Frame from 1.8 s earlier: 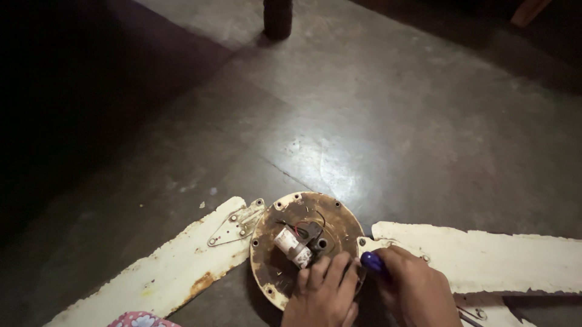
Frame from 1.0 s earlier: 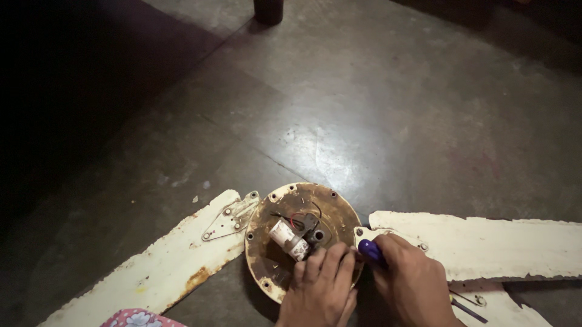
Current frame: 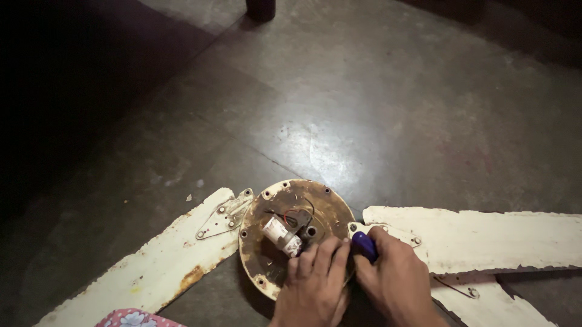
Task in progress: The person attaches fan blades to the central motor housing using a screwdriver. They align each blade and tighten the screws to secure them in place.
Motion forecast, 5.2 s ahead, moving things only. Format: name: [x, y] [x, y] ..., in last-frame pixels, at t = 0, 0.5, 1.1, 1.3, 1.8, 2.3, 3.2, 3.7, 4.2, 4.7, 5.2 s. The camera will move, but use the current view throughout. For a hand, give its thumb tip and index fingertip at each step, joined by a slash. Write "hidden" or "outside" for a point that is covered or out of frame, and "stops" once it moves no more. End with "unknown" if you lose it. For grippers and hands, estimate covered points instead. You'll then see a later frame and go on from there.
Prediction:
blue-handled screwdriver: [365, 245] [363, 247] [364, 244] [366, 243] [363, 245] [356, 250] [436, 244] [456, 240] [439, 238] [424, 238] [415, 235]
left hand: [347, 288]/[343, 242] [349, 293]/[343, 243] [348, 288]/[343, 243] [349, 289]/[344, 244] [350, 292]/[343, 245] [344, 287]/[341, 246] [356, 280]/[349, 248] [359, 262]/[354, 243] [358, 258]/[351, 248] [359, 256]/[352, 252] [358, 252]/[354, 244]
right hand: [356, 253]/[367, 241] [364, 264]/[363, 235] [357, 256]/[369, 245] [365, 257]/[368, 235] [363, 259]/[366, 238] [357, 262]/[367, 248] [425, 201]/[409, 216] [488, 227]/[482, 220] [470, 231]/[466, 223] [446, 239]/[446, 222] [414, 244]/[424, 216]

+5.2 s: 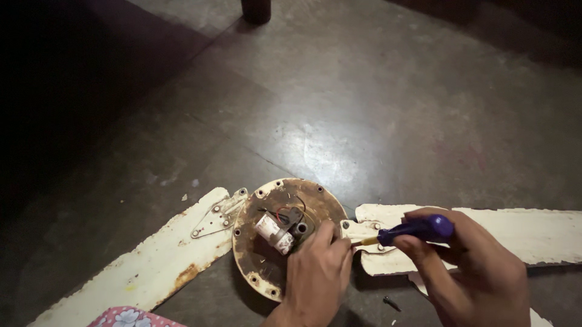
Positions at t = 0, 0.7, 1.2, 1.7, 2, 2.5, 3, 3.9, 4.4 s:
blue-handled screwdriver: [405, 233] [404, 231] [408, 222] [406, 225] [409, 223] [411, 225] [412, 230] [418, 237] [420, 231]
right hand: [404, 241]/[414, 215] [379, 235]/[390, 217] [394, 229]/[401, 210] [387, 231]/[398, 207] [393, 227]/[410, 197] [392, 227]/[407, 209] [386, 227]/[401, 216] [396, 228]/[408, 228] [400, 225]/[415, 216]

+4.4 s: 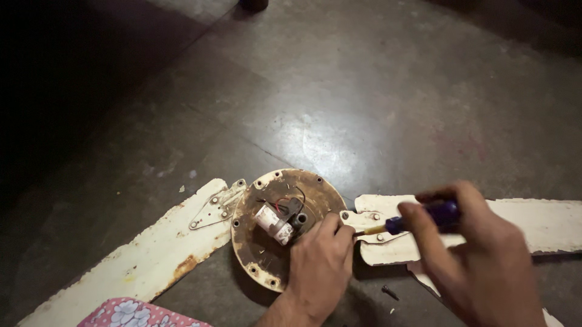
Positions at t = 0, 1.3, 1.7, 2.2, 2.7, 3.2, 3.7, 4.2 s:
blue-handled screwdriver: [423, 218] [413, 229] [389, 223] [406, 223] [409, 218] [406, 220] [409, 223] [414, 223]
left hand: [351, 239]/[349, 237] [348, 244]/[349, 234] [347, 238]/[351, 230] [345, 238]/[354, 227] [344, 239]/[356, 225] [348, 239]/[355, 225] [344, 246]/[356, 221] [351, 245]/[359, 221]
right hand: [402, 212]/[417, 203] [383, 213]/[399, 212] [372, 234]/[383, 222] [383, 227]/[393, 213] [383, 221]/[401, 226] [385, 217]/[400, 198] [387, 231]/[398, 221] [388, 224]/[400, 211]

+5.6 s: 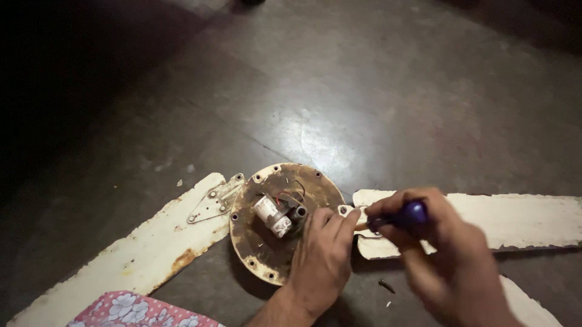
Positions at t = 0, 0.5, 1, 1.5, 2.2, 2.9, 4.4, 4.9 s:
blue-handled screwdriver: [400, 217] [395, 223] [390, 224] [401, 217] outside [394, 274] [390, 268] [395, 261]
round rusty fan motor housing: [289, 223] [289, 223] [289, 223] [289, 223] [289, 223] [289, 223] [289, 223] [301, 226]
left hand: [344, 238]/[355, 207] [344, 236]/[355, 205] [344, 235]/[355, 205] [348, 235]/[353, 203] [357, 270]/[369, 240] [325, 248]/[325, 227] [224, 195]/[223, 185] [243, 202]/[243, 194]
right hand: [382, 233]/[386, 206] [369, 228]/[382, 204] [371, 230]/[377, 209] [376, 223]/[385, 207] [558, 189]/[566, 199] [386, 293]/[388, 260] [390, 273]/[387, 251] [383, 272]/[392, 259]

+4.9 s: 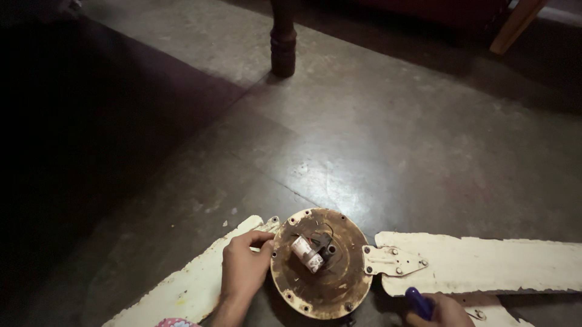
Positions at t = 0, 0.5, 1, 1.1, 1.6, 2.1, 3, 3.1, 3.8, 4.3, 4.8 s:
blue-handled screwdriver: [419, 303] [433, 278] [432, 278] [432, 278] [395, 307] [430, 278] [430, 296] [419, 302] [378, 306] [377, 306] [379, 301]
round rusty fan motor housing: [321, 263] [324, 257] [326, 261] [325, 261] [328, 260] [349, 252] [365, 245] [362, 245] stops
chipped cream fan blade: [486, 265] [468, 215] [458, 208] [457, 209] [460, 207] [421, 156] [384, 134] [381, 135] stops
left hand: [270, 243]/[270, 235] [270, 252]/[269, 246] [273, 262]/[270, 254] [274, 261]/[270, 254] [280, 255]/[284, 262] [308, 270]/[306, 276] [350, 285]/[343, 279] [342, 289]/[330, 287] [353, 298]/[354, 284] [353, 294]/[354, 280] [356, 292]/[356, 278]
right hand: [407, 315]/[416, 301] [409, 277]/[412, 267] [408, 279]/[407, 269] [409, 280]/[405, 268] [379, 314]/[374, 298] [411, 281]/[406, 273] [395, 293]/[401, 285] [387, 298]/[392, 287] [376, 309]/[367, 282] [372, 307]/[364, 280] [375, 305]/[369, 276]

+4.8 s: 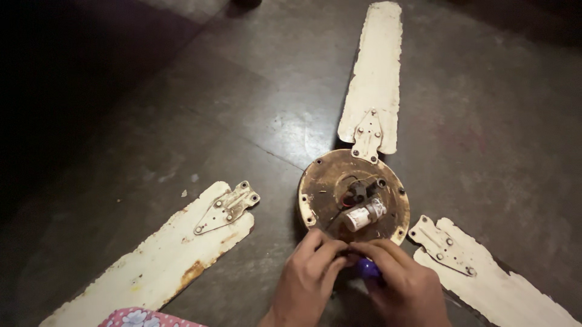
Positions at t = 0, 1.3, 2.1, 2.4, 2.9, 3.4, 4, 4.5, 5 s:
blue-handled screwdriver: [367, 270] [373, 274] [399, 254] [455, 265] [446, 251] [458, 248] [429, 247] [431, 247] [434, 244]
right hand: [363, 274]/[359, 244] [371, 282]/[354, 252] [371, 251]/[375, 249] [458, 222]/[435, 226] [477, 224]/[446, 231] [510, 223]/[476, 239] [463, 238]/[448, 236] [467, 239]/[451, 237] [469, 235]/[448, 234]

